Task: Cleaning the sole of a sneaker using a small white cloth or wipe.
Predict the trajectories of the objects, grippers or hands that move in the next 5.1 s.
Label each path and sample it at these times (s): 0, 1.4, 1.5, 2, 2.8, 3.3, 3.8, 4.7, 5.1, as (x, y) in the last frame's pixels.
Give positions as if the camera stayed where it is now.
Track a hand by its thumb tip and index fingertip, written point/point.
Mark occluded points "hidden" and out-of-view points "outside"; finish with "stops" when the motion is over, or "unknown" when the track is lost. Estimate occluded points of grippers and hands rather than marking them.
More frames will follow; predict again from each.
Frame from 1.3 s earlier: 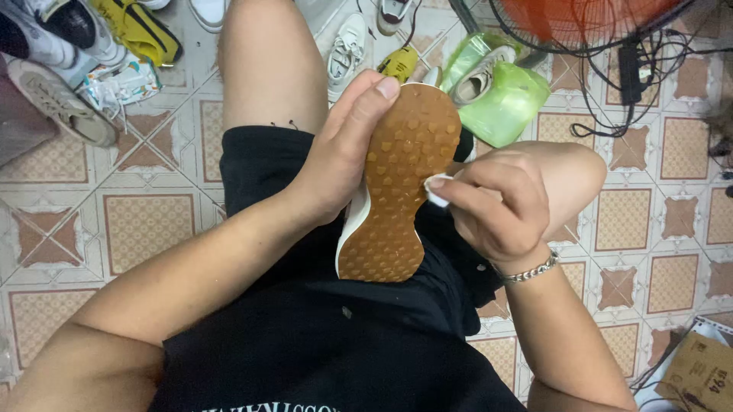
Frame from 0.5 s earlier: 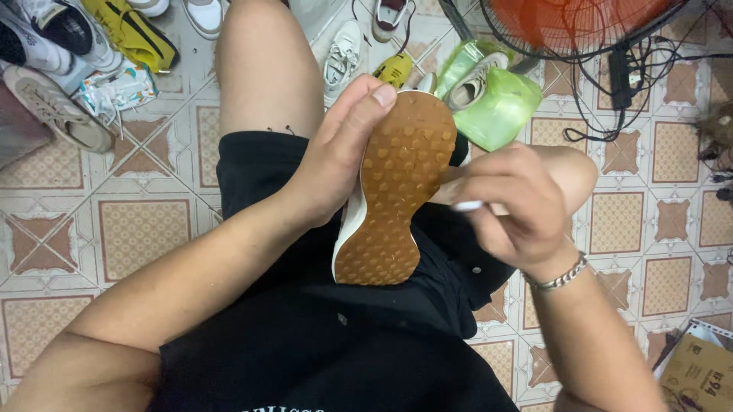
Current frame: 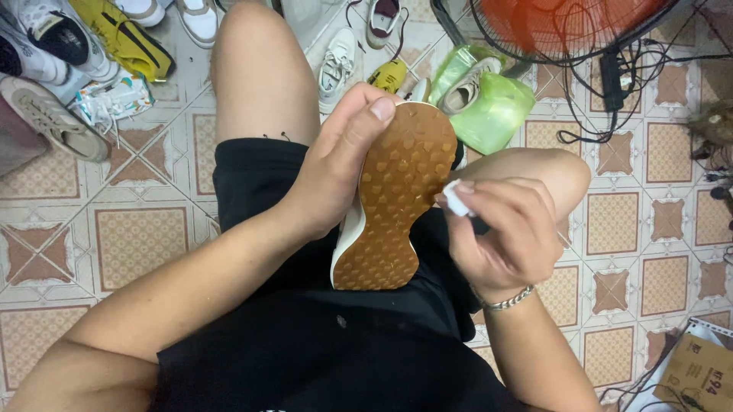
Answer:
white sneaker with brown sole: (392, 195) (393, 202) (393, 202) (393, 205) (396, 209) (403, 216) stops
small white wipe: (456, 198) (428, 197) (441, 193) (421, 205) (425, 207) (440, 206) (447, 204) (448, 208) (447, 212)
left hand: (380, 106)/(401, 119) (383, 118)/(393, 122) (378, 118)/(389, 124) (383, 123)/(392, 123) (389, 126)/(400, 129) (410, 142)/(419, 135) (420, 152)/(418, 140) (427, 152)/(422, 143) (415, 142)/(423, 135)
right hand: (453, 188)/(465, 188) (442, 191)/(434, 183) (456, 189)/(447, 181) (434, 192)/(428, 188) (428, 198)/(430, 193) (440, 198)/(449, 197) (455, 192)/(452, 187) (470, 202)/(453, 187) (451, 198)/(453, 198)

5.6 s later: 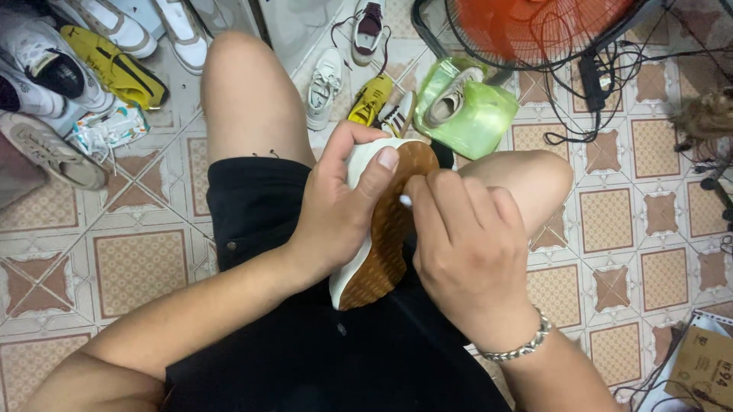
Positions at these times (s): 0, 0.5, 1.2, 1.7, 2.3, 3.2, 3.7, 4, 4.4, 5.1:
white sneaker with brown sole: (385, 223) (354, 204) (355, 211) (361, 180) (341, 147) (421, 228) (423, 190) (424, 189) (428, 182) (430, 186)
small white wipe: (405, 200) (474, 202) (431, 184) (428, 168) (450, 182) (476, 80) (535, 141) (448, 197) (451, 216) (448, 209)
left hand: (391, 156)/(389, 150) (311, 109)/(368, 121) (320, 113)/(370, 126) (325, 77)/(374, 90) (291, 78)/(326, 75) (378, 194)/(380, 185) (405, 122)/(423, 121) (410, 143)/(420, 125) (439, 188)/(418, 138) (435, 185)/(430, 154)
right hand: (425, 206)/(416, 175) (465, 200)/(472, 191) (422, 185)/(429, 171) (421, 177)/(430, 156) (451, 184)/(444, 177) (478, 81)/(466, 88) (527, 144)/(534, 126) (450, 195)/(460, 188) (441, 205)/(453, 197) (440, 199)/(452, 193)

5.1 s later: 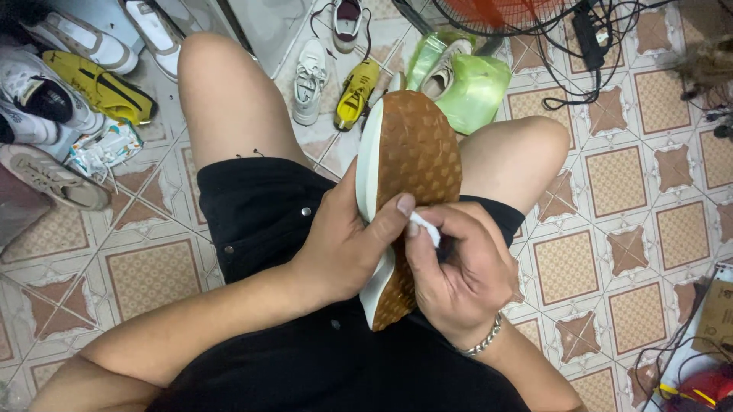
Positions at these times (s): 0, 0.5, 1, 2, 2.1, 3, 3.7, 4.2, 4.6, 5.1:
white sneaker with brown sole: (405, 200) (397, 203) (392, 203) (364, 191) (365, 191) (390, 204) (395, 201) stops
small white wipe: (425, 227) (418, 222) (413, 221) (464, 204) (465, 204) (398, 226) (453, 218) (413, 218) (419, 217) (413, 218)
left hand: (408, 203)/(405, 162) (391, 189)/(400, 159) (381, 177)/(398, 154) (324, 153)/(351, 130) (323, 152)/(356, 130) (369, 180)/(393, 141) (376, 186)/(391, 144) (394, 186)/(398, 152) (397, 189)/(401, 154) (388, 179)/(400, 145)
right hand: (416, 216)/(429, 208) (409, 214)/(416, 208) (406, 217)/(412, 207) (472, 202)/(463, 196) (474, 202)/(464, 196) (412, 221)/(402, 216) (451, 210)/(464, 207) (413, 211)/(419, 206) (421, 206)/(426, 204) (424, 222)/(421, 213)

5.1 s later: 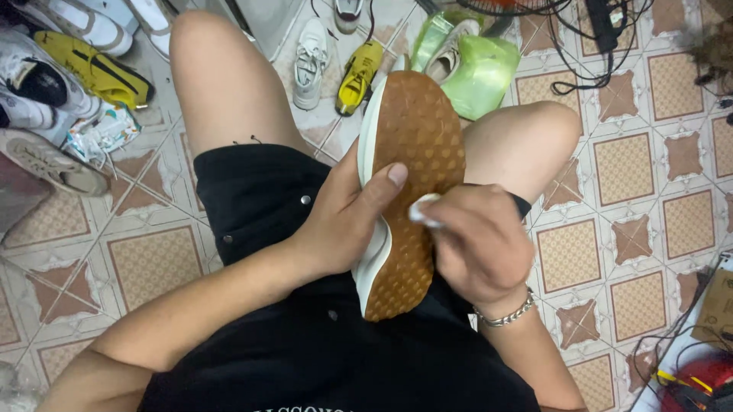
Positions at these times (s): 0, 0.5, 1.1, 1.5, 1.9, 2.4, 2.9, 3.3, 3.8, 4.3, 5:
white sneaker with brown sole: (407, 192) (402, 195) (400, 195) (394, 197) (396, 190) (396, 188) (392, 188) (395, 187) (395, 197) (396, 191) (383, 189)
small white wipe: (423, 209) (403, 225) (432, 222) (425, 228) (451, 223) (443, 223) (417, 224) (413, 237) (412, 238) (419, 242) (463, 229)
left hand: (399, 169)/(411, 133) (397, 171)/(408, 139) (385, 167)/(403, 133) (384, 170)/(392, 133) (380, 165)/(396, 125) (382, 163)/(390, 136) (374, 165)/(385, 127) (384, 169)/(393, 132) (391, 175)/(396, 145) (382, 176)/(391, 134) (365, 165)/(373, 134)
right hand: (433, 214)/(432, 205) (414, 219)/(411, 207) (431, 218)/(436, 213) (429, 230)/(425, 216) (441, 216)/(452, 210) (437, 221)/(440, 212) (423, 224)/(425, 215) (411, 238)/(414, 228) (438, 247)/(417, 218) (424, 243)/(426, 231) (458, 231)/(458, 225)

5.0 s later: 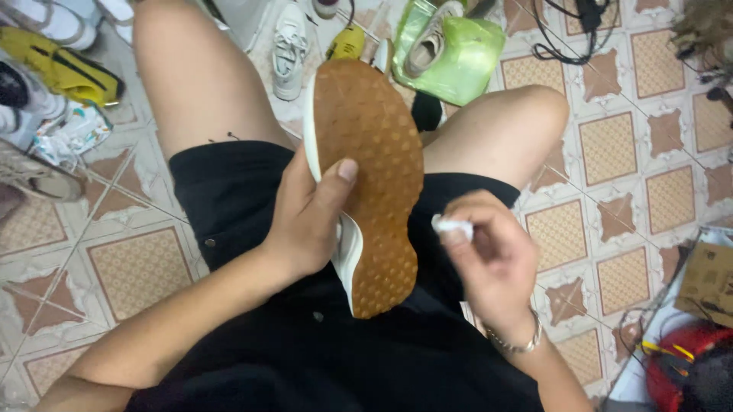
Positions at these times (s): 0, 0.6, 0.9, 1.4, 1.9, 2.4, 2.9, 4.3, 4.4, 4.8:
white sneaker with brown sole: (369, 188) (372, 184) (377, 180) (376, 181) (373, 184) (375, 189) (370, 189) (347, 189) (344, 179) (339, 121)
small white wipe: (452, 227) (472, 215) (435, 239) (405, 259) (433, 262) (400, 261) (433, 250) (428, 224) (419, 221) hidden
left hand: (348, 164)/(356, 130) (353, 155)/(361, 120) (359, 148)/(371, 109) (379, 192)/(354, 134) (361, 187)/(351, 134) (372, 190)/(352, 134) (355, 172)/(355, 127) (286, 169)/(328, 112) (283, 152)/(322, 93) (341, 111)/(304, 53)
right hand: (448, 229)/(447, 223) (481, 217)/(471, 209) (425, 231)/(429, 223) (401, 256)/(404, 245) (424, 251)/(429, 246) (393, 252)/(398, 245) (422, 240)/(430, 234) (419, 222)/(415, 200) (401, 227)/(408, 190) (356, 142)/(353, 148)

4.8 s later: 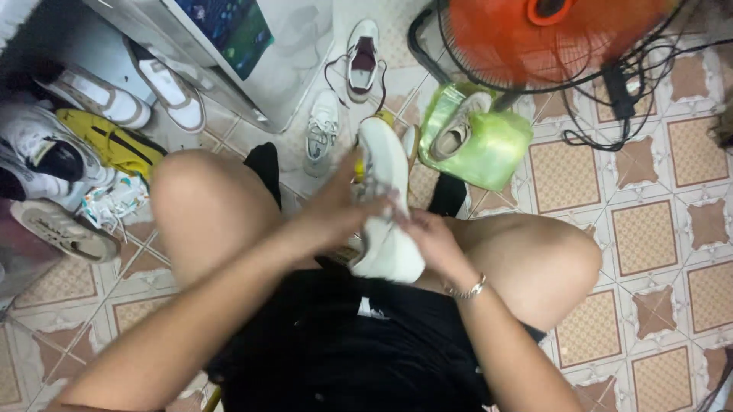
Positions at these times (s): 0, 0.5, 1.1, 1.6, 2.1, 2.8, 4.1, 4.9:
white sneaker with brown sole: (386, 204) (368, 198) (340, 174) (344, 179) (294, 199) (299, 195) (289, 221) (289, 221)
white sneaker with brown sole: (322, 132) (322, 132) (322, 132) (322, 132) (322, 132) (317, 139) (382, 83) (338, 81)
small white wipe: hidden hidden hidden (373, 209) (359, 197) hidden hidden hidden
left hand: (393, 202)/(359, 149) (345, 171)/(339, 166) (359, 212)/(348, 196) (348, 222)/(344, 204) (310, 230)/(306, 225) (317, 212)/(319, 203) (318, 107)/(366, 83) (341, 101)/(347, 72)
right hand: (399, 221)/(393, 222) (382, 192)/(367, 209) (391, 187)/(389, 188) (373, 191)/(363, 207) (353, 202)/(358, 196) (315, 185)/(321, 171) (422, 138)/(408, 147) (407, 141)/(399, 106)

